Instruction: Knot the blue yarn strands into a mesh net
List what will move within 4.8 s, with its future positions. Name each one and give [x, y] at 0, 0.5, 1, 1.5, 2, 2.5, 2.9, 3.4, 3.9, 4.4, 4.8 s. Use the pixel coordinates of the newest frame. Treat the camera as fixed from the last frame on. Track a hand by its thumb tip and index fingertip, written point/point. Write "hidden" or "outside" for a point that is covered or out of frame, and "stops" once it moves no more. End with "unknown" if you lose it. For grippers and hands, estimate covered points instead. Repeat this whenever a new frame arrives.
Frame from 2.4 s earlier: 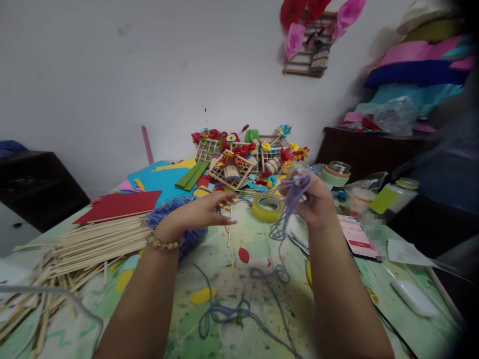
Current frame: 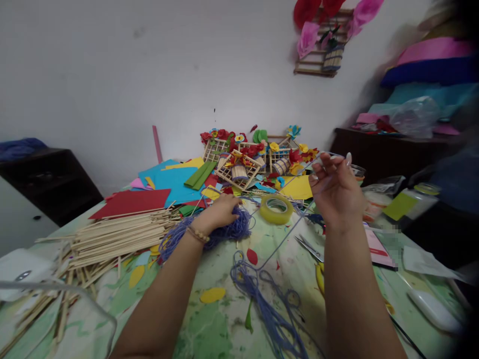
tangled blue yarn: [210, 229] [202, 226] [202, 229] [206, 220] [205, 223] [192, 231] stops
left hand: [236, 217]/[241, 206] [225, 214]/[236, 205] [237, 221]/[238, 205] [208, 204]/[218, 189] [205, 201]/[211, 185] [240, 213]/[242, 212] [237, 208]/[238, 212] stops
right hand: [346, 157]/[333, 163] [354, 162]/[351, 172] [258, 198]/[256, 204] [262, 209]/[259, 211] [256, 209]/[252, 212] [262, 206]/[259, 207] [271, 207]/[271, 211] [255, 201]/[257, 199] [246, 213]/[244, 214] [243, 218]/[240, 210] [240, 222]/[243, 219]

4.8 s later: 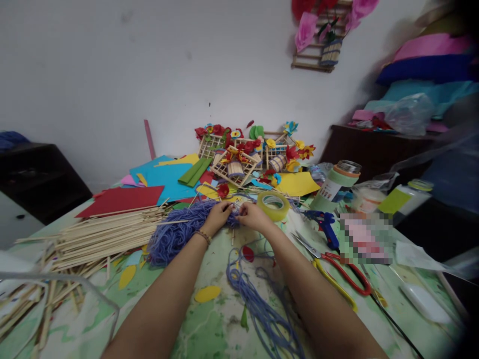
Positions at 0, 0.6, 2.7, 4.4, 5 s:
tangled blue yarn: [183, 230] [184, 230] [212, 223] [179, 226] [215, 220]
left hand: [233, 205]/[234, 209] [234, 207]/[235, 209] [244, 190]/[242, 171] [260, 202]/[258, 194] [227, 173]/[241, 188]
right hand: [236, 219]/[239, 216] [310, 183]/[311, 200] [260, 180]/[258, 180] [276, 173]/[262, 184] [239, 212]/[241, 218]

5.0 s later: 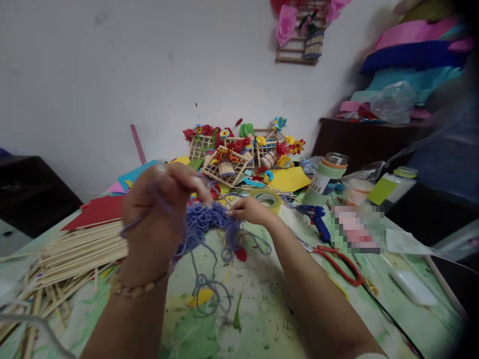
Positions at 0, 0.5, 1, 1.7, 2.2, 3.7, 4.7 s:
tangled blue yarn: [198, 223] [181, 232] [158, 237] [181, 231] [185, 226] [195, 234] [183, 230]
right hand: [228, 213]/[232, 218] [252, 201]/[251, 207] [247, 174]/[241, 175] [246, 210]/[246, 213] [240, 184]/[248, 200] [245, 176]/[240, 177] [241, 189]/[245, 202]

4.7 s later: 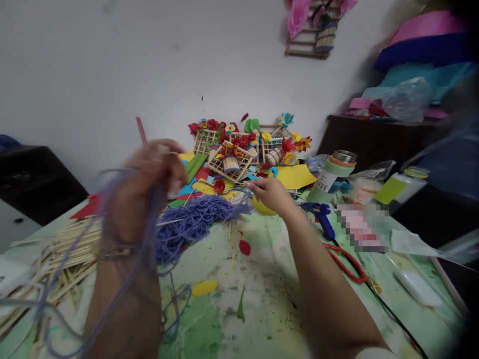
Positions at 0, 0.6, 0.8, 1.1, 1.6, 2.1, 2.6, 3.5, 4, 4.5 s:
tangled blue yarn: [191, 221] [207, 219] [193, 223] [183, 226] [184, 225] [196, 223] [199, 219] [211, 218] [194, 210] [187, 210]
left hand: [196, 167]/[206, 159] [221, 165]/[225, 186] unknown
right hand: [248, 185]/[250, 197] [229, 210]/[222, 194] [228, 211]/[229, 215] [219, 210]/[228, 237] [268, 168]/[262, 181] [317, 272]/[314, 268] [242, 243]/[245, 250] [240, 194]/[244, 199] [264, 185]/[264, 190] [267, 185]/[269, 187]

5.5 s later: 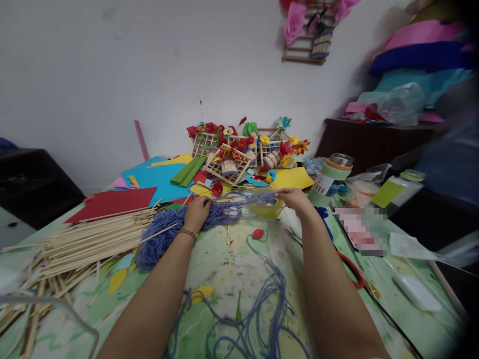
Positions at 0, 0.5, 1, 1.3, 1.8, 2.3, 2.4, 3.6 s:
tangled blue yarn: [178, 227] [175, 230] [173, 229] [183, 218] [184, 218] [183, 220] [183, 221] [188, 219]
left hand: [211, 201]/[212, 202] [212, 207]/[213, 202] [216, 206]/[214, 207] [192, 190]/[193, 193] [189, 190]/[189, 192] [195, 193]/[194, 195] [199, 195]/[200, 198] [200, 201]/[201, 197]
right hand: [273, 196]/[274, 193] [295, 184]/[294, 181] [291, 185]/[290, 180] [278, 206]/[281, 204] [281, 223]/[277, 215] [328, 165]/[326, 166] [340, 163]/[339, 162] [304, 237]/[286, 229]

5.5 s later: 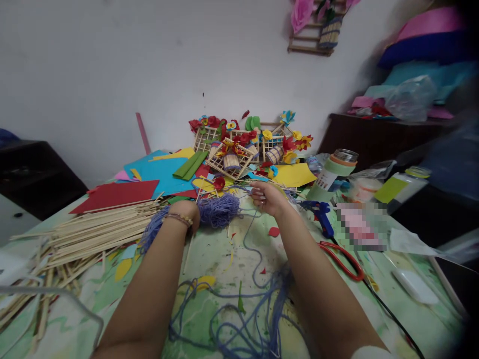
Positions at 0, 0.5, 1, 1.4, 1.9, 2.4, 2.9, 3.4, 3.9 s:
tangled blue yarn: [202, 214] [189, 221] [197, 217] [198, 220] [203, 202] [189, 207] [185, 217] [179, 207] [178, 207]
right hand: [251, 185]/[260, 188] [255, 182]/[264, 186] [249, 187]/[253, 188] [237, 200]/[240, 197] [255, 188]/[258, 186] [265, 187]/[268, 182] [249, 197]/[253, 193] [272, 182]/[274, 188] [266, 182]/[266, 184]

